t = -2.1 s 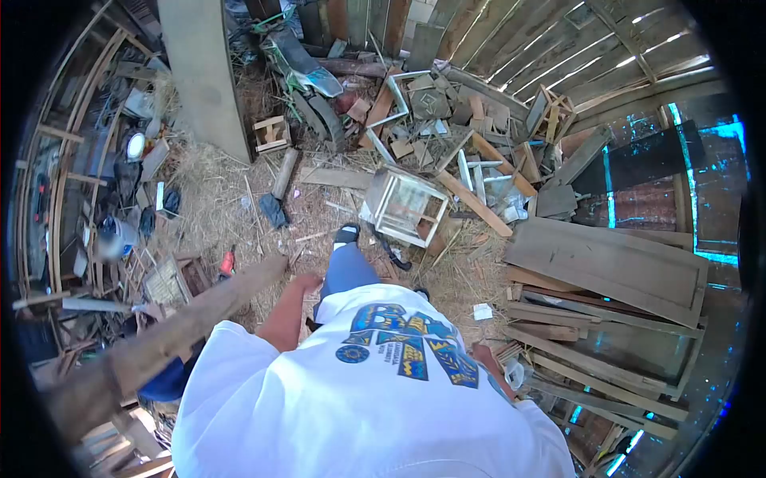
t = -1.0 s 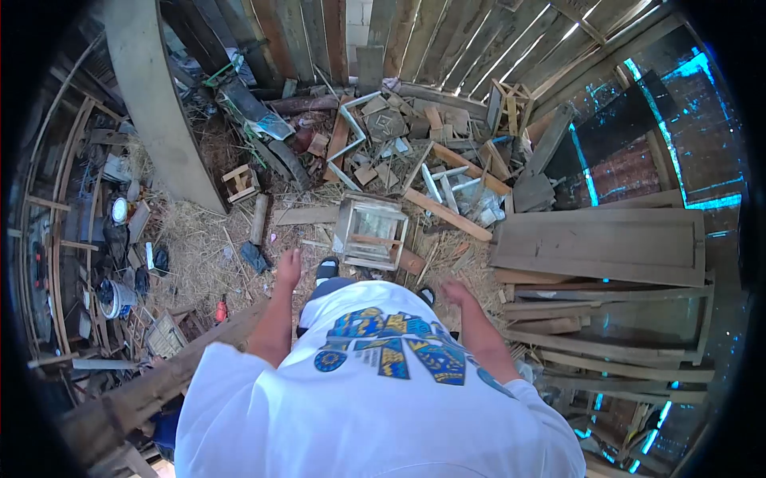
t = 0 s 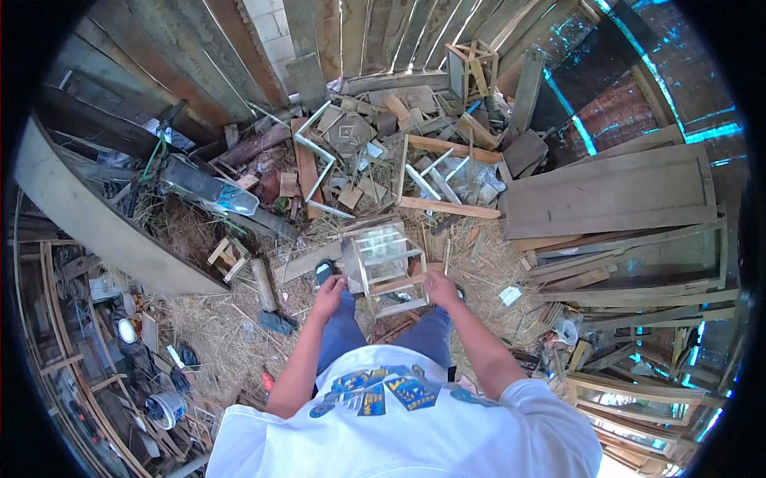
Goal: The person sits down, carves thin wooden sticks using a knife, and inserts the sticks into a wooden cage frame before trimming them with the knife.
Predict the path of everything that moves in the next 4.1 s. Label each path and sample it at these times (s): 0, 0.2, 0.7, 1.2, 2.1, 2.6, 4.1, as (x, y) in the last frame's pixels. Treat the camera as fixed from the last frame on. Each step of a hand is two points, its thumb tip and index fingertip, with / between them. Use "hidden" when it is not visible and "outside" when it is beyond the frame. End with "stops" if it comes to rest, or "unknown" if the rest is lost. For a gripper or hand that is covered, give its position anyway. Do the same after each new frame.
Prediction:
wooden cage frame: (390, 270) (386, 269) (404, 278) (469, 264) (509, 257) stops
left hand: (343, 281)/(347, 280) (323, 284)/(327, 284) (327, 299)/(329, 300) (370, 271)/(373, 271) (456, 268)/(455, 268) (437, 272)/(438, 273) (416, 265)/(416, 258)
right hand: (425, 282)/(428, 275) (398, 289)/(398, 275) (405, 289)/(409, 277) (477, 267)/(476, 260) (520, 258)/(516, 250) (518, 259)/(515, 254) (459, 250)/(466, 246)

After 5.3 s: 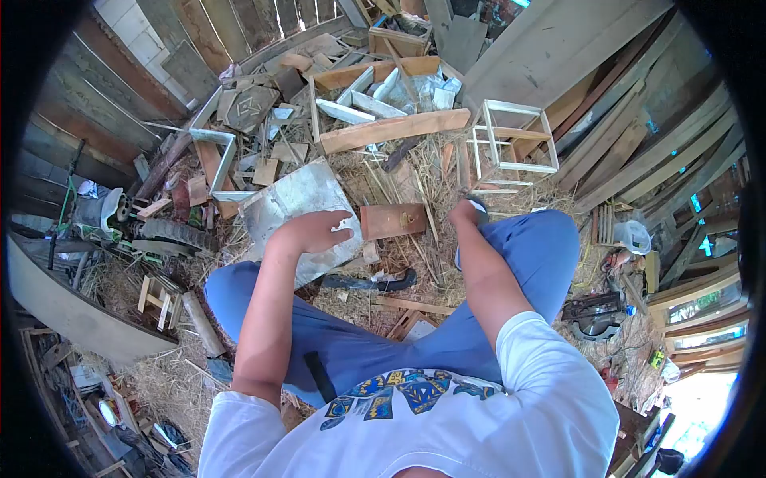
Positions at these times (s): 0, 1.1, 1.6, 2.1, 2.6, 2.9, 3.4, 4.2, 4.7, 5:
thin wooden stick: hidden (343, 127) (287, 107) (300, 119) (309, 115) (310, 115) (304, 111) (362, 134) (443, 120) (551, 66)
left hand: (351, 234)/(348, 215) (291, 163)/(286, 145) (304, 161)/(296, 125) (318, 152)/(318, 122) (322, 147)/(330, 118) (319, 146)/(328, 117) (315, 143)/(326, 121) (367, 151)/(374, 138) (394, 157)/(401, 144) (442, 181)/(442, 180)
right hand: (454, 208)/(456, 210) (379, 195)/(377, 198) (375, 222)/(372, 217) (384, 223)/(388, 216) (391, 220)/(397, 213) (390, 218)/(395, 212) (385, 219)/(391, 216) (393, 198)/(389, 201) (456, 178)/(455, 179) (552, 133)/(549, 130)

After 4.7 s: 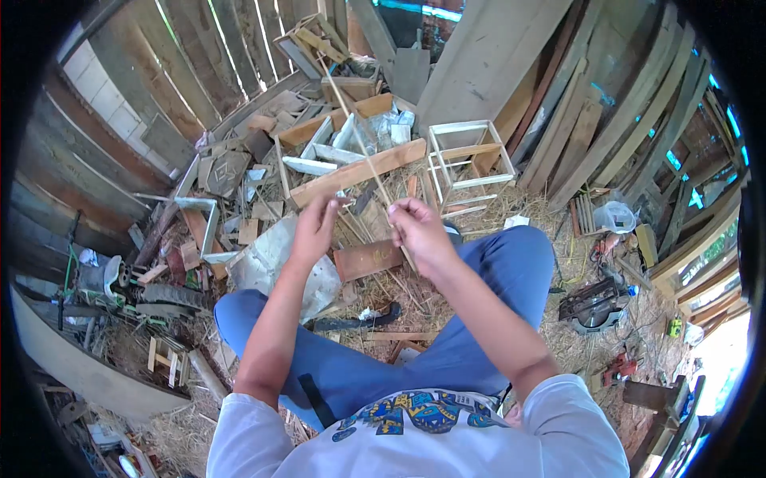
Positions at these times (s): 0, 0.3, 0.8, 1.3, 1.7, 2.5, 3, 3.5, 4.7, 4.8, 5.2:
wooden cage frame: (470, 165) (470, 165) (472, 154) (475, 148) (453, 169) (307, 208) (261, 263) (245, 301) (223, 274) (232, 258) (310, 212)
thin wooden stick: (367, 161) (459, 79) (505, 77) (508, 79) (494, 70) (302, 169) (256, 221) (246, 250) (231, 176) (255, 136) (367, 85)
left hand: (335, 203)/(340, 190) (390, 215)/(392, 213) (454, 197)/(451, 191) (453, 162)/(452, 165) (440, 110)/(446, 115) (220, 199)/(233, 187) (180, 283)/(188, 268) (173, 321)/(178, 308) (161, 297)/(167, 286) (168, 287)/(176, 276) (247, 208)/(264, 200)
right hand: (390, 210)/(389, 211) (476, 143)/(473, 141) (506, 145)/(503, 134) (509, 141)/(504, 140) (497, 141)/(493, 140) (377, 232)/(374, 231) (344, 263)/(341, 260) (328, 287)/(326, 283) (318, 229)/(317, 230) (341, 187)/(340, 190) (420, 126)/(419, 129)

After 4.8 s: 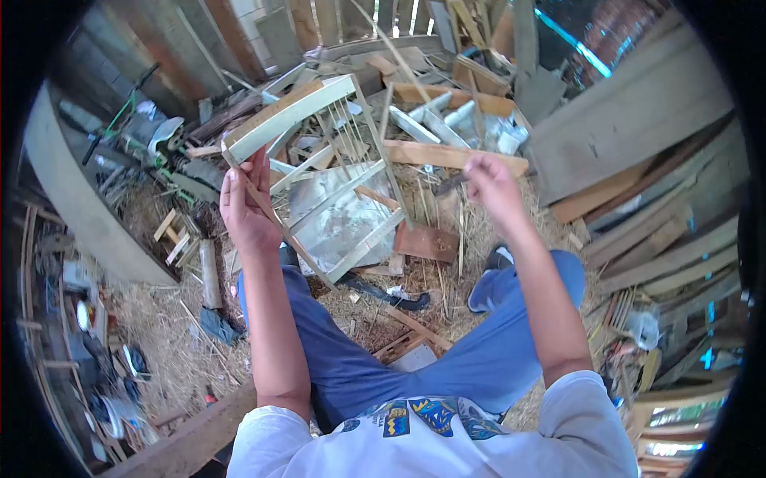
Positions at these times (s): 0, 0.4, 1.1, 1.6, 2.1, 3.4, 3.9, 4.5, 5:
wooden cage frame: (321, 177) (416, 174) (540, 197) stops
thin wooden stick: (407, 72) (536, 92) (625, 133) (597, 118) (397, 197) (260, 191) (268, 203) (262, 203) (281, 192)
reddish-brown wooden block: (426, 243) (426, 243) (426, 243) (426, 243) (426, 243) (425, 226) (353, 214) (357, 225) (357, 225)
left hand: (233, 172)/(250, 165) (368, 136)/(386, 137) (533, 166)/(540, 170) (515, 177)/(507, 168) (435, 204)/(438, 190) (299, 162)/(301, 161) (297, 180)/(299, 178) (290, 186)/(292, 182) (307, 175)/(308, 177)
right hand: (466, 169)/(463, 170) (561, 157)/(556, 158) (621, 197)/(615, 197) (607, 189)/(602, 186) (494, 206)/(490, 203) (437, 190)/(443, 194) (394, 210)/(399, 216) (407, 252)/(404, 252) (417, 248)/(418, 245)

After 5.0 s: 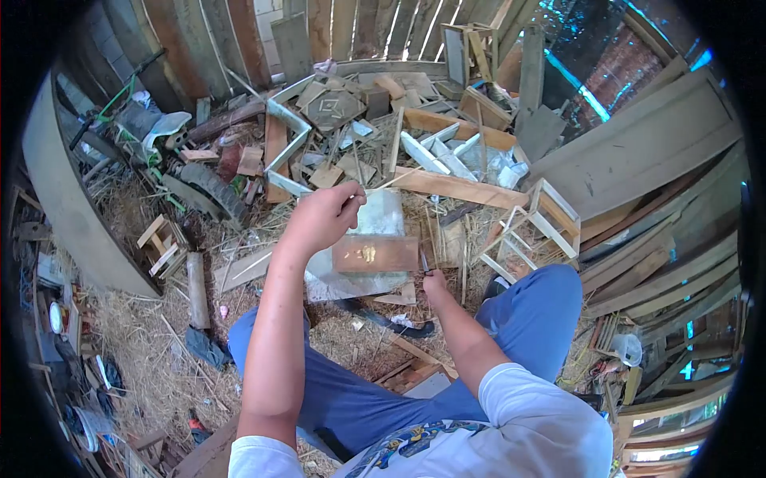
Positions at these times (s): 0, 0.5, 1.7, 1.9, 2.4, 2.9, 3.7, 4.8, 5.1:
thin wooden stick: (326, 217) (434, 190) (462, 224) (451, 213) (449, 212) (424, 196) (451, 199) (457, 195) (456, 193)
knife with dark handle: (426, 266) (487, 208) (506, 154) (499, 161) (463, 205) (429, 200) (449, 206) (467, 205) (469, 203)
left hand: (360, 202)/(357, 204) (430, 202)/(433, 206) (459, 233)/(461, 239) (447, 219)/(451, 221) (444, 226)/(448, 233) (419, 211)/(425, 220) (447, 217)/(446, 225) (452, 210)/(456, 225) (455, 204)/(458, 217)
right hand: (424, 278)/(424, 274) (483, 214)/(481, 217) (503, 187)/(490, 195) (510, 193)/(490, 204) (481, 222)/(479, 215) (448, 212)/(448, 209) (466, 216)/(469, 213) (476, 216)/(484, 220) (478, 206)/(485, 225)

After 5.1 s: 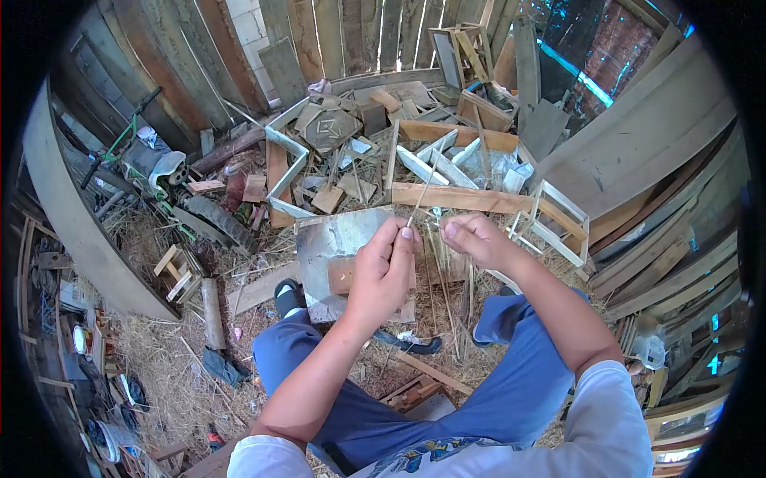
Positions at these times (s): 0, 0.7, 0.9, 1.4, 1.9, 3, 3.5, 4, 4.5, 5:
thin wooden stick: (410, 219) (402, 210) (401, 209) (400, 211) (403, 212) (406, 213) (408, 213) (407, 213) (408, 212) (391, 207)
knife with dark handle: (436, 225) (401, 217) (399, 216) (398, 218) (397, 221) (397, 221) (399, 221) (397, 221) (399, 222) (449, 191)
left hand: (410, 231)/(416, 244) (398, 227)/(407, 233) (397, 230)/(406, 235) (396, 229)/(404, 238) (396, 231)/(401, 243) (402, 232)/(400, 249) (402, 232)/(401, 248) (400, 233)/(401, 247) (400, 233)/(405, 247) (381, 234)/(391, 248)
right hand: (444, 228)/(457, 246) (416, 225)/(426, 230) (413, 225)/(425, 228) (412, 227)/(421, 229) (412, 228)/(425, 231) (414, 228)/(423, 234) (413, 228)/(428, 233) (413, 228)/(428, 232) (411, 231)/(427, 231) (450, 202)/(455, 203)

